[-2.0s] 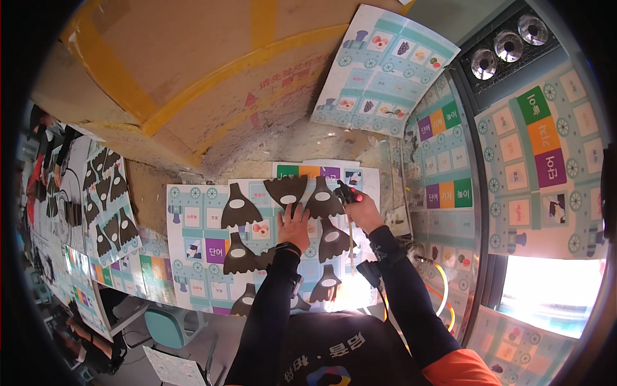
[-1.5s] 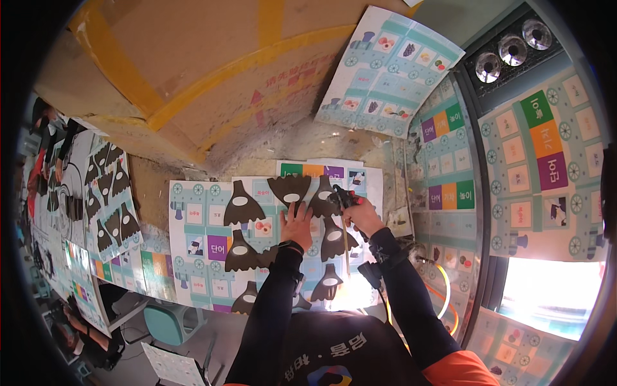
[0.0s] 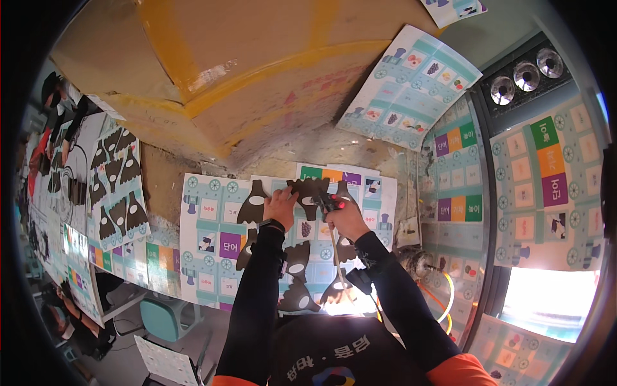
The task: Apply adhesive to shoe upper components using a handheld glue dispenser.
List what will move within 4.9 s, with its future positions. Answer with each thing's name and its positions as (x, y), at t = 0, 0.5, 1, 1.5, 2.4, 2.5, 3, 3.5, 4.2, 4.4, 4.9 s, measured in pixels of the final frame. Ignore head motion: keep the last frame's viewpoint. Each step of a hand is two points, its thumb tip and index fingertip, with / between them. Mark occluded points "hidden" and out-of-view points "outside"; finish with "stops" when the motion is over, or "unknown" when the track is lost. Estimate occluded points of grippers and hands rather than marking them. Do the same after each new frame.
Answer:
black glue spray gun with hose: (326, 201) (326, 199) (327, 205) (333, 202) (330, 207) (332, 206) (294, 207) (286, 211) (288, 206) (290, 207) (290, 211)
brown shoe upper piece with oval hole: (255, 206) (255, 206) (255, 206) (255, 206) (236, 211) (259, 208) (278, 213) stops
right hand: (328, 214)/(327, 207) (330, 213)/(328, 202) (332, 218)/(331, 218) (335, 213)/(332, 208) (335, 224)/(331, 215) (338, 225)/(333, 213) (301, 223)/(298, 207) (298, 223)/(297, 216) (299, 221)/(297, 208) (301, 220)/(300, 206) (304, 223)/(301, 213)

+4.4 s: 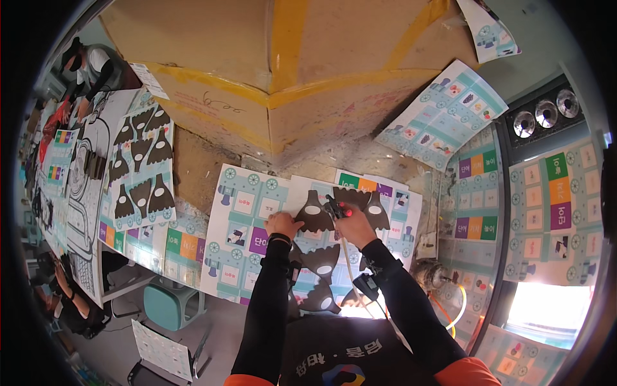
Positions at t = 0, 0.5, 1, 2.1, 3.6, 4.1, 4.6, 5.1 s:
black glue spray gun with hose: (335, 208) (335, 212) (359, 224) (397, 298) stops
printed sheet carrying brown shoe pieces: (331, 245) (331, 245) (331, 245) (331, 245) (304, 259) (143, 255) (97, 258) (78, 279)
left hand: (302, 223)/(291, 223) (303, 223)/(291, 223) (300, 222)/(290, 222) (324, 240)/(324, 238) (193, 338)/(194, 335) (207, 375)/(209, 373) (113, 273)/(109, 271) (109, 299)/(102, 292)
right hand: (338, 222)/(336, 210) (341, 226)/(338, 216) (360, 239)/(362, 227) (369, 309)/(376, 301) (358, 299)/(361, 285) (194, 286)/(191, 274) (117, 269)/(114, 262) (104, 302)/(102, 292)

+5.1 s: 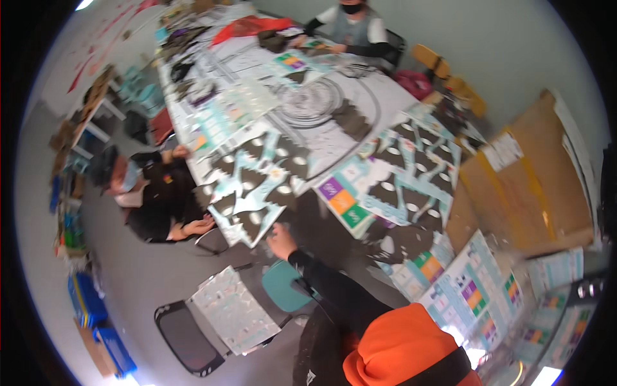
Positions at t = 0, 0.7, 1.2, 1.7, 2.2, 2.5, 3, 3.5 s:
printed sheet carrying brown shoe pieces: (253, 183) (290, 178) stops
stack of brown shoe upper pieces: (400, 241) (408, 253) (407, 252) (417, 250) (452, 285) (476, 268) (490, 259) (489, 258)
printed sheet carrying brown shoe pieces: (416, 172) (416, 172) (416, 172) (416, 172) (416, 172) (416, 172) (416, 172) (435, 185)
left hand: (275, 236)/(274, 224) (361, 261)/(349, 259) (375, 252)/(374, 252) (401, 247)/(402, 252) (383, 289)/(385, 283) (299, 304)/(300, 300) (334, 296)/(332, 291) (369, 214)/(361, 208)
right hand: (269, 236)/(275, 224) (430, 257)/(447, 259) (423, 265)/(430, 258) (404, 265)/(421, 252) (447, 288)/(450, 283) (477, 269)/(476, 271) (453, 268)/(459, 269) (443, 257)/(443, 253)

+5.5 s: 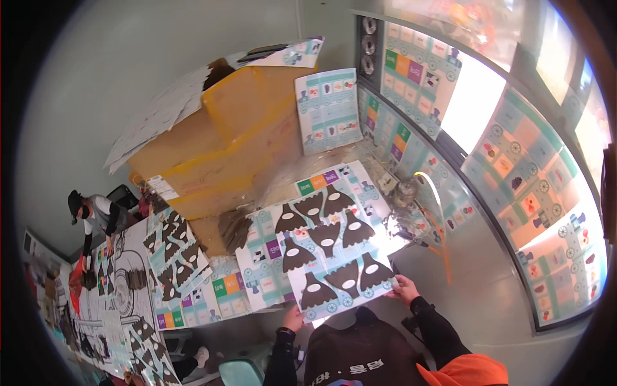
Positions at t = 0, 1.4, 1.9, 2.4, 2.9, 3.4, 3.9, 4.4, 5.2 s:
black glue spray gun with hose: (395, 228) (377, 235) (375, 239) (380, 235) (376, 234) (382, 231) (381, 238) (362, 244) (358, 247)
printed sheet carrying brown shoe pieces: (330, 246) (325, 221) stops
left hand: (304, 313)/(303, 306) (353, 262)/(358, 255) (352, 263)/(358, 255) (351, 264)/(357, 255) (351, 265)/(357, 255) (351, 267)/(356, 256) (351, 267)/(356, 255) (331, 273)/(333, 257) (332, 272)/(334, 257)
right hand: (392, 285)/(389, 278) (382, 240)/(378, 239) (382, 243)/(377, 241) (386, 236)/(384, 234) (384, 240)/(379, 235) (389, 237)/(385, 235) (386, 244)/(382, 239) (369, 251)/(365, 248) (365, 251)/(362, 251)

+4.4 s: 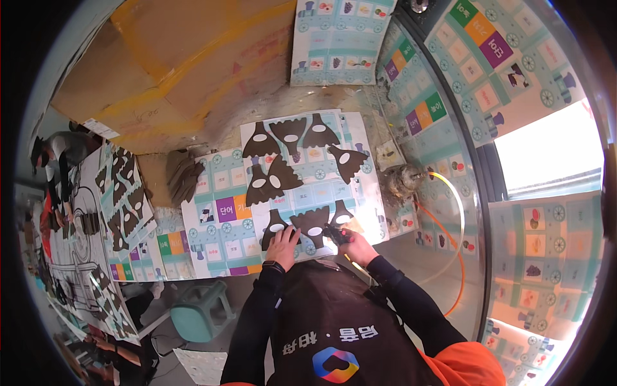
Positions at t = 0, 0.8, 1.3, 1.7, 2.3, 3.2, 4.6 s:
black glue spray gun with hose: (336, 234) (330, 235) (335, 237) (341, 236) (334, 239) (337, 239) (296, 233)
right hand: (341, 248)/(338, 238) (337, 245)/(334, 240) (341, 244)/(338, 241) (345, 246)/(343, 240) (341, 251)/(338, 246) (342, 250)/(339, 244) (296, 244)/(297, 235)

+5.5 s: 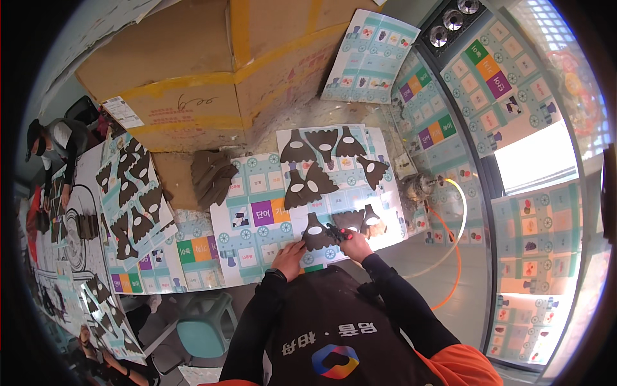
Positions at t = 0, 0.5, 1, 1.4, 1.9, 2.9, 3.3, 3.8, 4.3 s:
black glue spray gun with hose: (338, 233) (340, 231) (331, 233) (337, 232) (341, 231) (349, 222) (378, 211) (376, 201) (357, 203)
brown shoe upper piece with oval hole: (319, 180) (319, 180) (319, 180) (319, 180) (319, 180) (319, 180) (317, 181) (333, 191) (337, 188)
left hand: (297, 264)/(305, 248) (297, 264)/(305, 248) (297, 263)/(305, 247) (298, 264)/(305, 247) (297, 263)/(305, 248) (295, 231)/(294, 217) (310, 188)/(299, 176) (319, 196)/(310, 197) (316, 203)/(322, 191)
right hand: (339, 242)/(339, 233) (340, 241)/(340, 232) (335, 244)/(333, 237) (341, 245)/(339, 239) (342, 240)/(341, 231) (353, 237)/(347, 231) (384, 226)/(375, 214) (381, 215)/(375, 205) (358, 214)/(355, 210)

